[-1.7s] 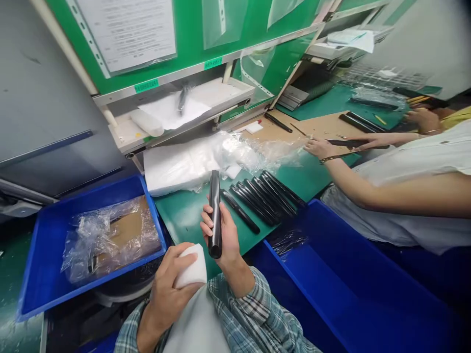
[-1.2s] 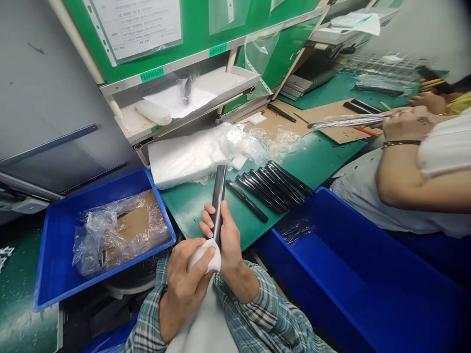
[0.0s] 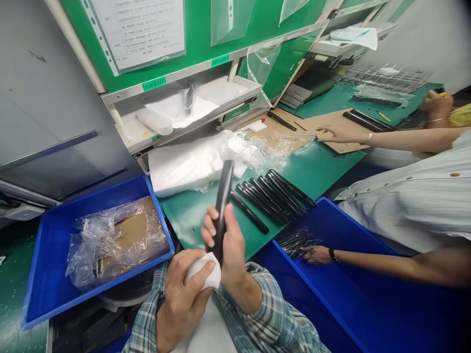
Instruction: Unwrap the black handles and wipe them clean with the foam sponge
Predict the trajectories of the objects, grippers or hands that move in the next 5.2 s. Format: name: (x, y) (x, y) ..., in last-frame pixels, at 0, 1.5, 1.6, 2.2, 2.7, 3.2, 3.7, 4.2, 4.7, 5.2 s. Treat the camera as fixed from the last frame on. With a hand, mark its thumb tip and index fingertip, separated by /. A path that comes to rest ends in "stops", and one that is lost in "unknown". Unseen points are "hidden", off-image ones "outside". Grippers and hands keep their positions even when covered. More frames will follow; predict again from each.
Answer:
white foam sponge: (205, 271) (204, 256) (210, 261) (204, 257) (182, 262) (179, 257) (180, 255) (181, 255) (183, 254) (190, 221)
glossy black handle: (222, 211) (231, 203) (232, 200) (222, 204) (218, 211) (216, 215) (215, 217) (213, 212) (213, 213) (198, 230)
left hand: (206, 276)/(214, 262) (207, 261)/(216, 248) (207, 267)/(218, 256) (208, 268)/(215, 257) (182, 269)/(184, 251) (183, 261)/(182, 246) (184, 257)/(184, 244) (184, 259)/(184, 244) (186, 257)/(186, 243) (191, 232)/(195, 213)
right hand: (226, 197)/(214, 215) (238, 193)/(225, 209) (239, 193)/(226, 209) (225, 195)/(220, 208) (222, 201)/(216, 193) (224, 205)/(209, 201) (218, 203)/(207, 208) (232, 202)/(215, 192) (233, 205)/(214, 194) (196, 236)/(197, 209)

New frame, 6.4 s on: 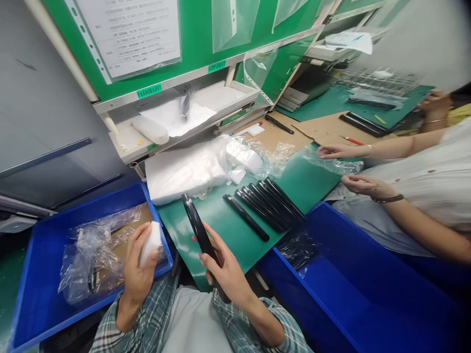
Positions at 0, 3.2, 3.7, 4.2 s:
glossy black handle: (204, 243) (235, 224) stops
glossy black handle: hidden (118, 244) (117, 244) (107, 254)
crumpled clear plastic wrap: (96, 256) (127, 243) (125, 248) (123, 252)
left hand: (156, 249)/(153, 228) (120, 238)/(117, 237) (121, 249)/(117, 247) (113, 249)/(108, 247)
right hand: (202, 249)/(203, 221) (121, 227)/(124, 219) unknown

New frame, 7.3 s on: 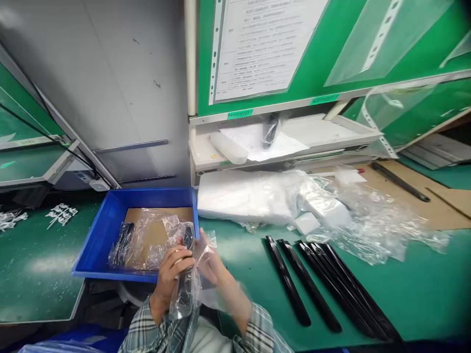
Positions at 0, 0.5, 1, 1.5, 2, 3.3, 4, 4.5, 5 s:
white foam sponge: hidden (145, 243) (160, 243) hidden hidden (219, 298) (238, 315) (211, 288) (244, 324)
glossy black handle: (187, 263) (180, 224) (165, 217) (176, 226) (199, 226) (258, 257) (262, 257) (286, 266) (273, 265)
clear plastic sleeve: (188, 286) (184, 217) (181, 255) (179, 220) (185, 240) hidden hidden hidden hidden
left hand: (186, 266)/(189, 259) (155, 237)/(156, 230) (169, 238)/(167, 237) (170, 247)/(167, 246) (184, 250)/(186, 248) (227, 310)/(223, 287) (234, 320)/(252, 313) (217, 298)/(219, 282) (247, 338)/(259, 322)

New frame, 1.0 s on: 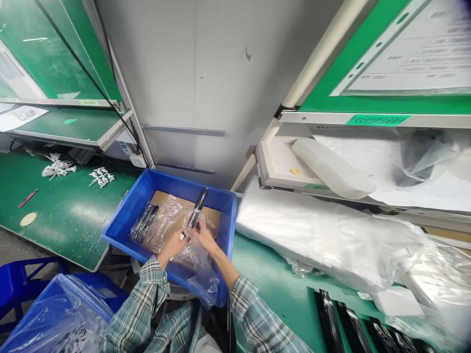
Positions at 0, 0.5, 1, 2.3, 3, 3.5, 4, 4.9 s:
white foam sponge: (183, 236) hidden hidden outside outside (256, 344) outside outside
glossy black handle: (195, 213) (206, 229) (237, 242) (337, 338) (357, 350) outside outside outside
clear plastic sleeve: (203, 260) (211, 223) (216, 251) hidden hidden hidden hidden hidden
left hand: (193, 235)/(190, 232) (193, 246)/(189, 242) (212, 261)/(212, 257) outside outside outside/(267, 340) outside outside
right hand: (193, 217)/(193, 217) (219, 209)/(219, 208) (238, 241)/(238, 227) (369, 314)/(353, 318) (403, 338)/(358, 331) outside outside outside

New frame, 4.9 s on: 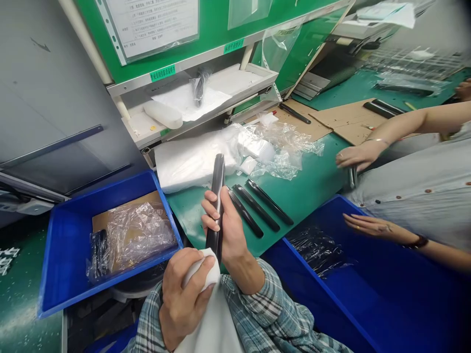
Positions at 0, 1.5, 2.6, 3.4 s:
white foam sponge: (204, 270) (208, 266) hidden (187, 255)
glossy black handle: (216, 206) (232, 204) (233, 203) (233, 193)
left hand: (201, 276)/(211, 262) (214, 273)/(220, 251) unknown
right hand: (224, 178)/(220, 196) (241, 177)/(234, 196) (241, 181)/(238, 183) (242, 180)/(231, 189)

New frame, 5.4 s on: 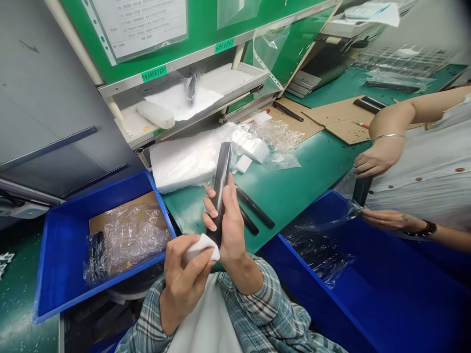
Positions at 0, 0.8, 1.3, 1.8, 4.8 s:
white foam sponge: (202, 251) (197, 244) (198, 247) (189, 245) hidden
left hand: (205, 251)/(213, 247) (198, 250)/(205, 248) (203, 255)/(207, 249) (193, 254)/(199, 250) unknown

